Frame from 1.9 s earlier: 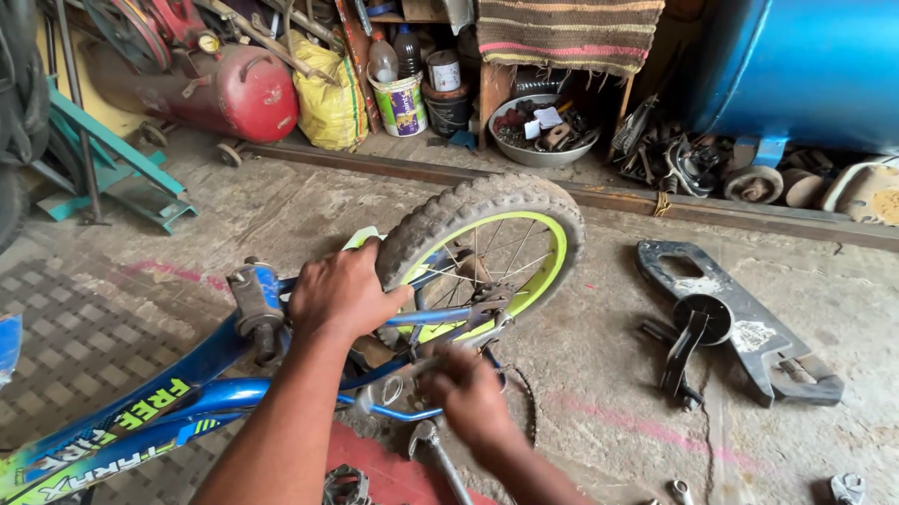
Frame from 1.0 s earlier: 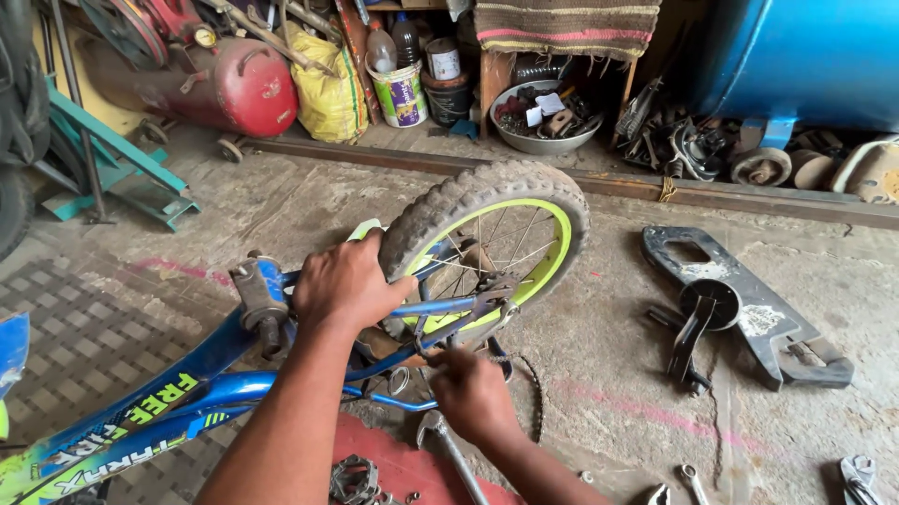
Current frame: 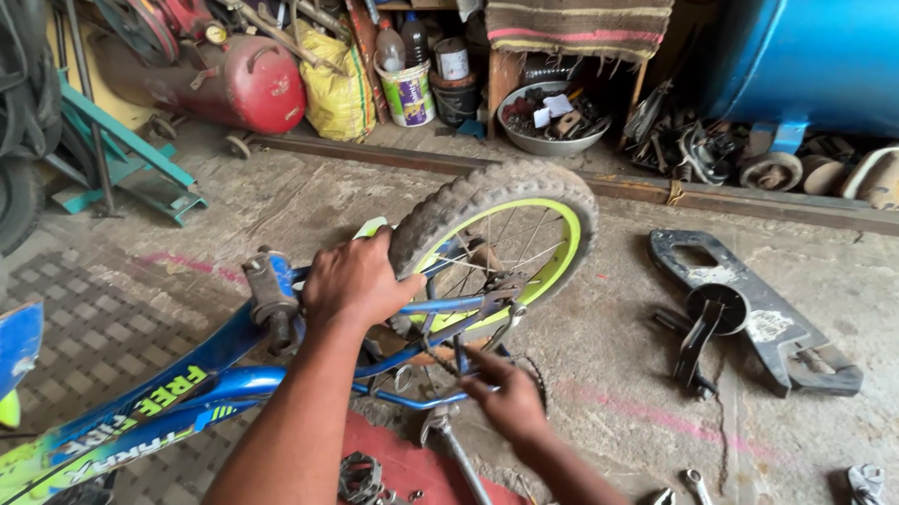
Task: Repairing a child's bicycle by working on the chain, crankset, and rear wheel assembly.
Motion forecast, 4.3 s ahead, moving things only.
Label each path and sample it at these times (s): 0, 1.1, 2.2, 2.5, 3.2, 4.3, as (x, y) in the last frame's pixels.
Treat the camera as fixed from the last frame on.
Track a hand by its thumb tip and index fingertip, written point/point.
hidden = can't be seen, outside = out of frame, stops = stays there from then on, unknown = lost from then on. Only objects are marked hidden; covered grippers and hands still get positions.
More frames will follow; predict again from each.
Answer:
long silver ring spanner: (485, 337) (564, 320) (572, 315) (530, 276) (593, 266) (553, 420)
right hand: (462, 380)/(467, 351) (541, 345)/(545, 326) (554, 315)/(550, 327) (520, 286)/(511, 276) (547, 299)/(547, 291) (552, 408)/(560, 396)

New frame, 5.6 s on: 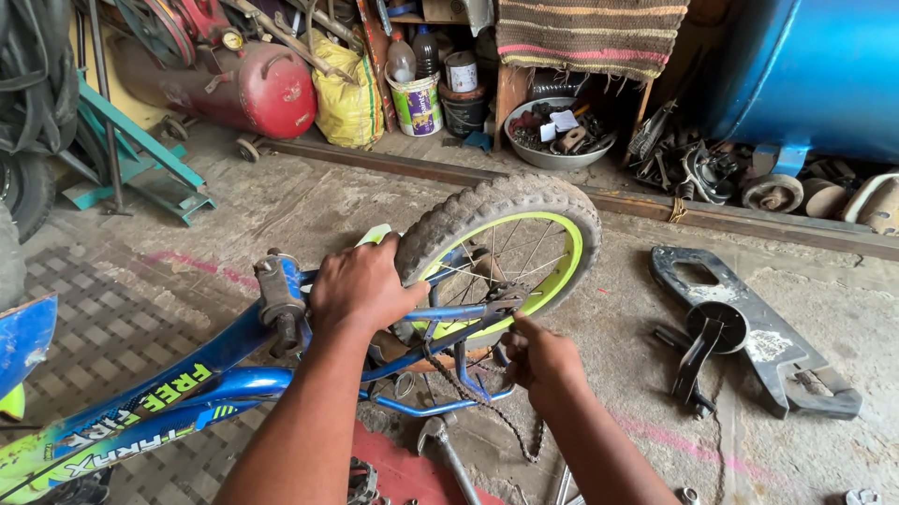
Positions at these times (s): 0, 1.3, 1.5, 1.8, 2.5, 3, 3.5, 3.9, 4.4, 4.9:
right hand: (523, 316)/(513, 331) (523, 321)/(516, 335) (523, 317)/(513, 329) (526, 318)/(515, 333) (513, 325)/(522, 329) (517, 321)/(521, 328) (519, 319)/(518, 333) (537, 319)/(521, 331) (506, 312)/(518, 314) (511, 316)/(522, 320)

